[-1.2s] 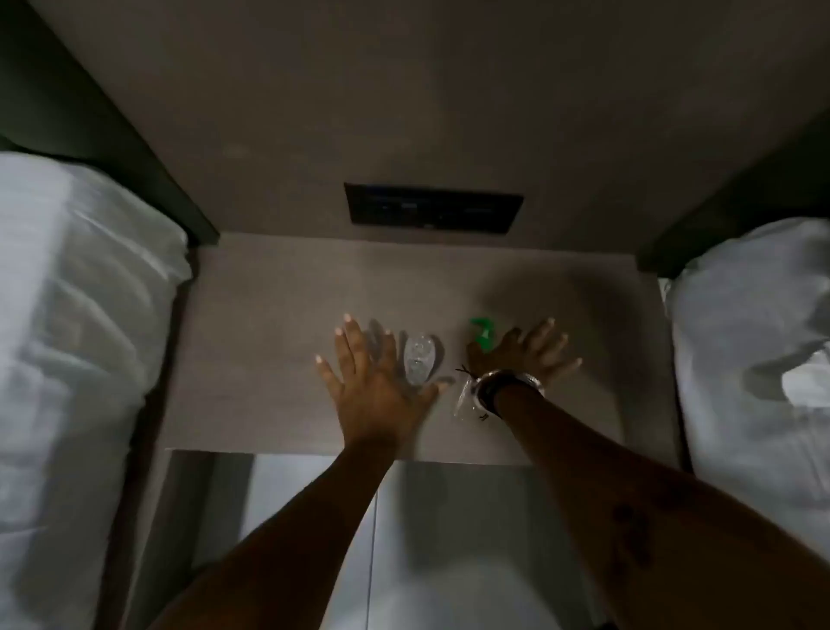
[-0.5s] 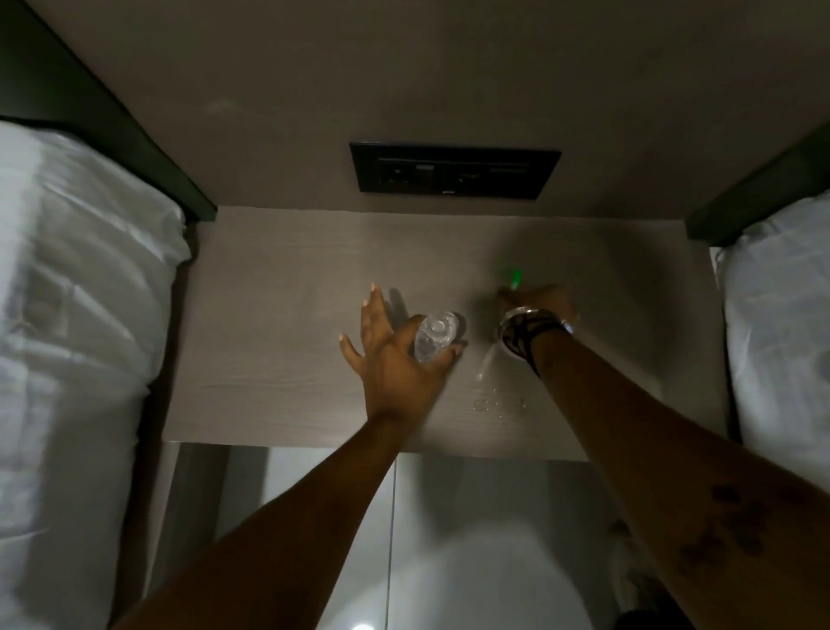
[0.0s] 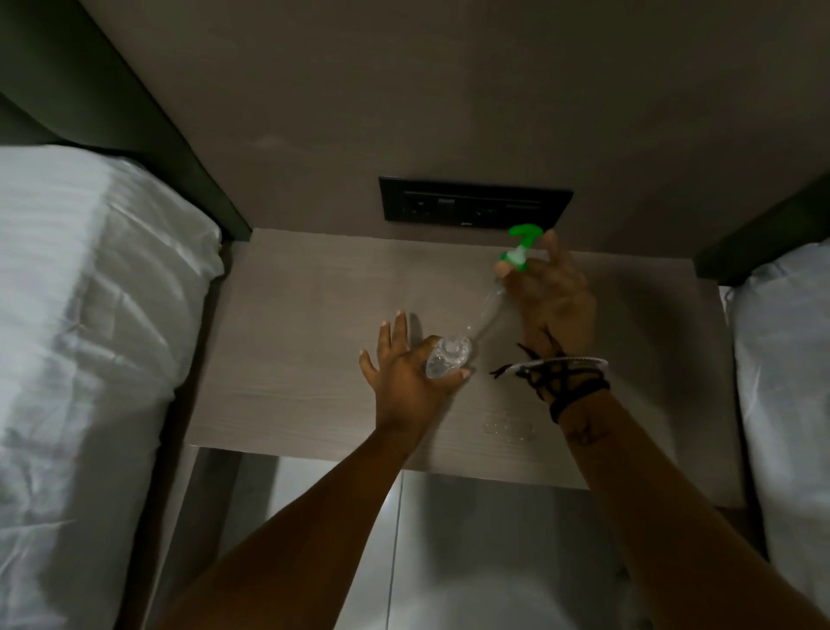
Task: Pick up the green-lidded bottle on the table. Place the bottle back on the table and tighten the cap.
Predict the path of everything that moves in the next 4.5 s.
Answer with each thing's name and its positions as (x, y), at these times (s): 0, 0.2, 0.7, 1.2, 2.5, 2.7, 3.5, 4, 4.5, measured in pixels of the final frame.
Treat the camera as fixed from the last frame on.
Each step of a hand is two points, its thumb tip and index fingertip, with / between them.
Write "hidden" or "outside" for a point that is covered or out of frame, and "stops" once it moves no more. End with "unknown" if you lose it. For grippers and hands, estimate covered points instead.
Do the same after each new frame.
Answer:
green pump cap with dip tube: (520, 248) (486, 292) (454, 338) stops
left hand: (472, 368)/(448, 340) (470, 368)/(446, 338) (457, 366)/(445, 341) (458, 372)/(444, 346) (457, 370)/(442, 336) (455, 369)/(442, 338) (456, 370)/(442, 332) (456, 377)/(449, 333) (454, 377)/(452, 331)
right hand: (496, 261)/(507, 249) (469, 313)/(474, 306) (441, 363)/(457, 310) (431, 347)/(452, 321) (433, 355)/(451, 336) (424, 364)/(443, 320) (433, 366)/(450, 328) (430, 359)/(449, 341) (433, 353)/(444, 331)

